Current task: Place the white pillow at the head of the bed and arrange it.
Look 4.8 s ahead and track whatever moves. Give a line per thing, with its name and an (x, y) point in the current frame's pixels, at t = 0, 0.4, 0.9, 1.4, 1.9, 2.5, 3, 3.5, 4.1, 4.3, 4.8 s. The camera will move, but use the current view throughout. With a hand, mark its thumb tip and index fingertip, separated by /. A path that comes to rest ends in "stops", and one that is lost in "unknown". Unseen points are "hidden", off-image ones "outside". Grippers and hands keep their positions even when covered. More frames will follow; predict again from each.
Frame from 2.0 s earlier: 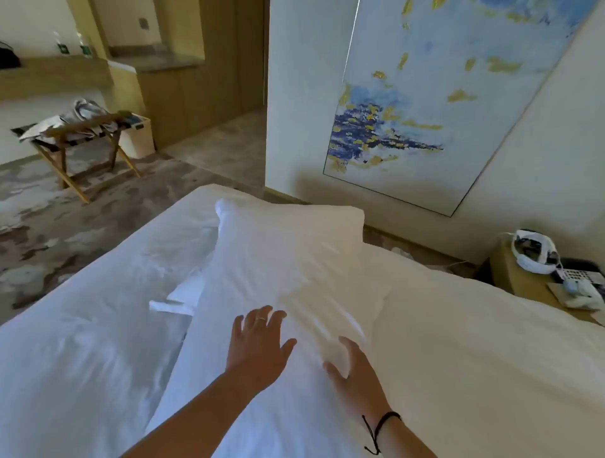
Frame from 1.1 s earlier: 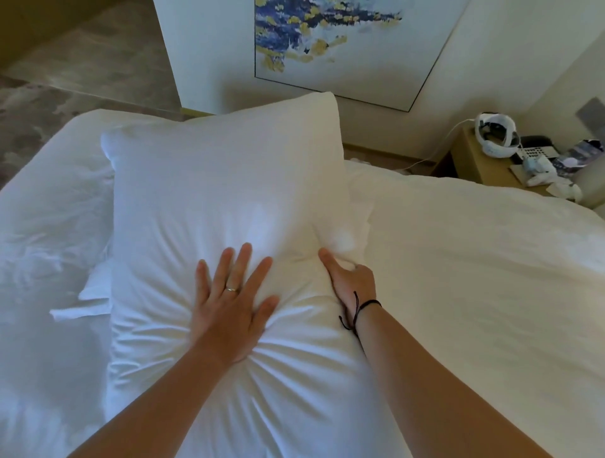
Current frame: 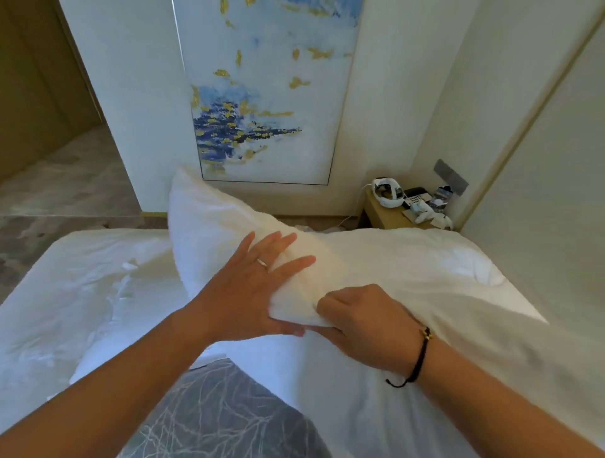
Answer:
large white pillow: (345, 330) (381, 417) (369, 418) (380, 411) (482, 423) (467, 428) (467, 392) (557, 360) (534, 356) (498, 307) (498, 307)
left hand: (304, 328)/(312, 257) (371, 431)/(359, 368) (368, 417)/(361, 378) (391, 366)/(389, 365) (526, 358)/(512, 353) (523, 389)/(509, 364) (539, 317)/(541, 314) outside outside (596, 357)/(581, 353) (429, 434)/(440, 449)
right hand: (313, 326)/(334, 320) (416, 442)/(433, 445) outside/(459, 421) (515, 432)/(511, 433) outside outside outside outside outside outside (493, 391)/(472, 381)

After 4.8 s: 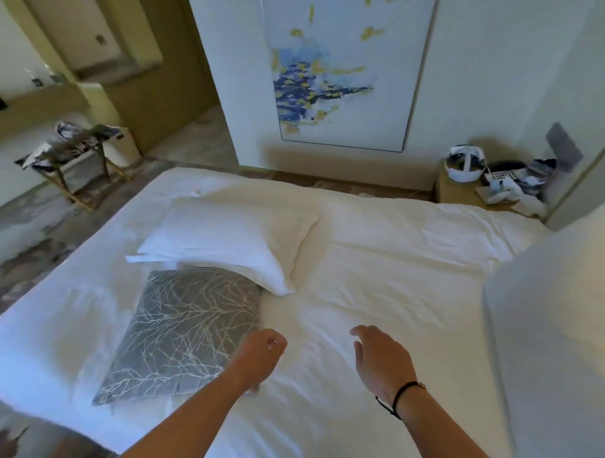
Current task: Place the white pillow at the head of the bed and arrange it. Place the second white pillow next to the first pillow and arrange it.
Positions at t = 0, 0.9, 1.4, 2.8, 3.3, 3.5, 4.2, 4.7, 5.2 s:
white pillow with flanged edge: (232, 241) (232, 241) (232, 241) (232, 227) (242, 229) (264, 250) (325, 377) (329, 378) (355, 363)
left hand: (280, 343)/(281, 356) (119, 333)/(127, 336) (159, 298)/(173, 293) (210, 236)/(216, 235) (208, 218)/(218, 219) (227, 225)/(237, 226) (308, 313)/(319, 320) (301, 313)/(315, 321) (347, 291)/(359, 299)
right hand: (359, 339)/(350, 327) (186, 314)/(185, 309) (215, 287)/(214, 281) (244, 238)/(243, 235) (258, 227)/(258, 228) (278, 247)/(273, 247) (347, 381)/(349, 390) (329, 379)/(348, 385) (395, 363)/(395, 378)

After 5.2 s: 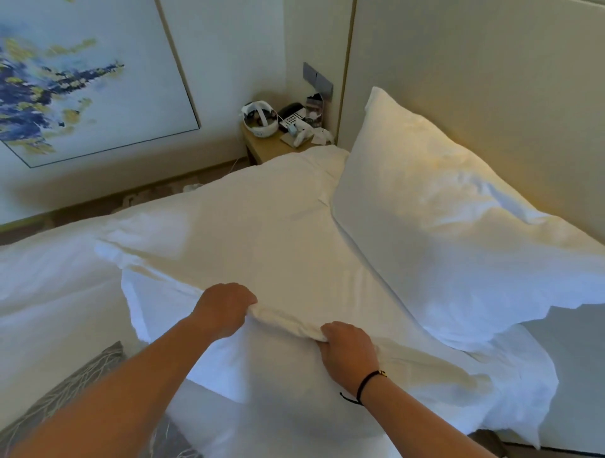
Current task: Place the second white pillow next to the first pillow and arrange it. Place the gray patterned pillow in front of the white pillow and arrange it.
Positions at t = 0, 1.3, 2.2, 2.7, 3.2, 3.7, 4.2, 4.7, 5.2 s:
white pillow with flanged edge: (284, 354) (375, 266) (375, 266) (375, 266) (375, 266) (375, 266) (375, 266) (375, 266) (357, 267)
gray branch-patterned pillow: (85, 406) (85, 406) outside outside (150, 340) (324, 279) stops
left hand: (237, 307)/(254, 303) (312, 333)/(302, 305) outside outside (196, 446)/(106, 391) (379, 317)/(338, 290) (421, 300)/(395, 268) (463, 280)/(447, 258) (444, 246)/(438, 245)
right hand: (320, 337)/(329, 349) (356, 299)/(361, 274) outside/(172, 441) outside (145, 386)/(167, 369) (388, 292)/(395, 275) (416, 324)/(425, 317) (484, 306)/(484, 279) (441, 273)/(443, 256)

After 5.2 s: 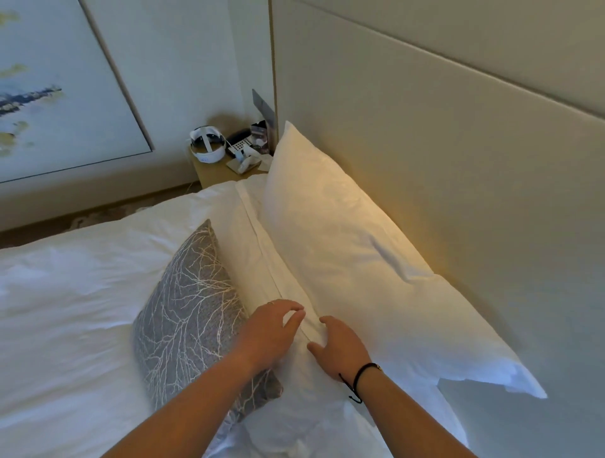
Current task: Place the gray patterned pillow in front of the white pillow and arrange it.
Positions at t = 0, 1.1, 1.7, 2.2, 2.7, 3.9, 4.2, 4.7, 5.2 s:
white pillow with flanged edge: (279, 307) (255, 323) (269, 325) (271, 306) (269, 304) (279, 317) (276, 306) (266, 305) (266, 305)
left hand: (302, 311)/(304, 307) (259, 251)/(260, 257) (278, 292)/(283, 273) (308, 339)/(314, 318) (345, 353)/(330, 348) (318, 313)/(323, 310) (348, 311)/(351, 296) (377, 263)/(403, 251) (381, 250)/(388, 250)
right hand: (305, 340)/(320, 315) (296, 317)/(292, 314) (300, 329)/(309, 313) (328, 392)/(331, 344) (330, 381)/(348, 374) (400, 406)/(410, 426) (414, 356)/(417, 353) (433, 303)/(444, 306) (458, 320)/(460, 318)

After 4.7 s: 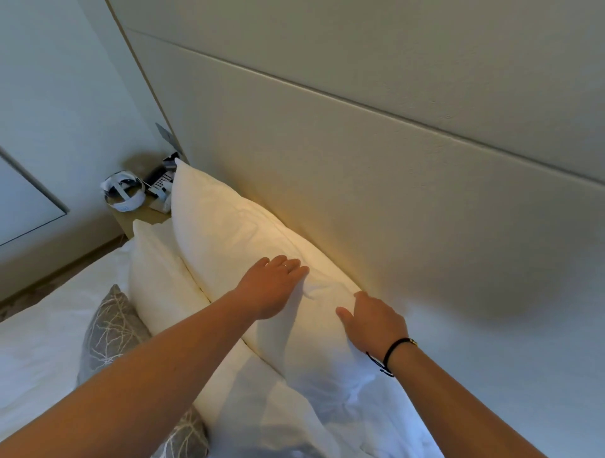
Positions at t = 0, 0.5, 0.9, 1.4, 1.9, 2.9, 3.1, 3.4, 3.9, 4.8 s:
large white pillow: (279, 288) (282, 287) (279, 284) (276, 288) (258, 279) (277, 284) (282, 281) (280, 280) (277, 283) (249, 263)
left hand: (284, 281)/(306, 261) (284, 267)/(294, 264) (308, 273)/(319, 257) (255, 226)/(256, 222) (227, 212)/(226, 214) (274, 223)/(278, 223) (284, 214)/(287, 218) (281, 204)/(283, 210) (288, 224)/(286, 222) (231, 183)/(232, 179)
right hand: (340, 305)/(355, 302) (362, 315)/(363, 313) (321, 291)/(331, 290) (332, 261)/(314, 255) (287, 261)/(297, 267) (343, 293)/(360, 299) (381, 298)/(391, 310) (404, 297)/(398, 309) (385, 319)/(382, 317) (271, 212)/(259, 208)

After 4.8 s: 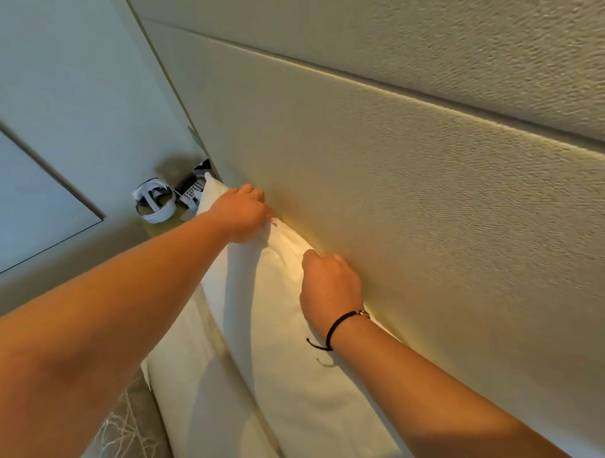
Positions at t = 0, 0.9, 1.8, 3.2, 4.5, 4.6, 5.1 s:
large white pillow: (288, 335) (272, 300) (264, 292) (272, 383) outside stops
white pillow with flanged edge: (199, 387) (199, 387) (199, 387) (199, 387) outside outside outside
left hand: (267, 221)/(269, 214) (257, 212)/(249, 201) (198, 178)/(196, 181) (254, 263)/(255, 249) (198, 426)/(203, 427) (215, 446)/(220, 445) (246, 447)/(246, 443)
right hand: (324, 279)/(307, 272) (264, 287)/(287, 252) (287, 297)/(307, 300) (363, 353)/(354, 345) outside outside outside

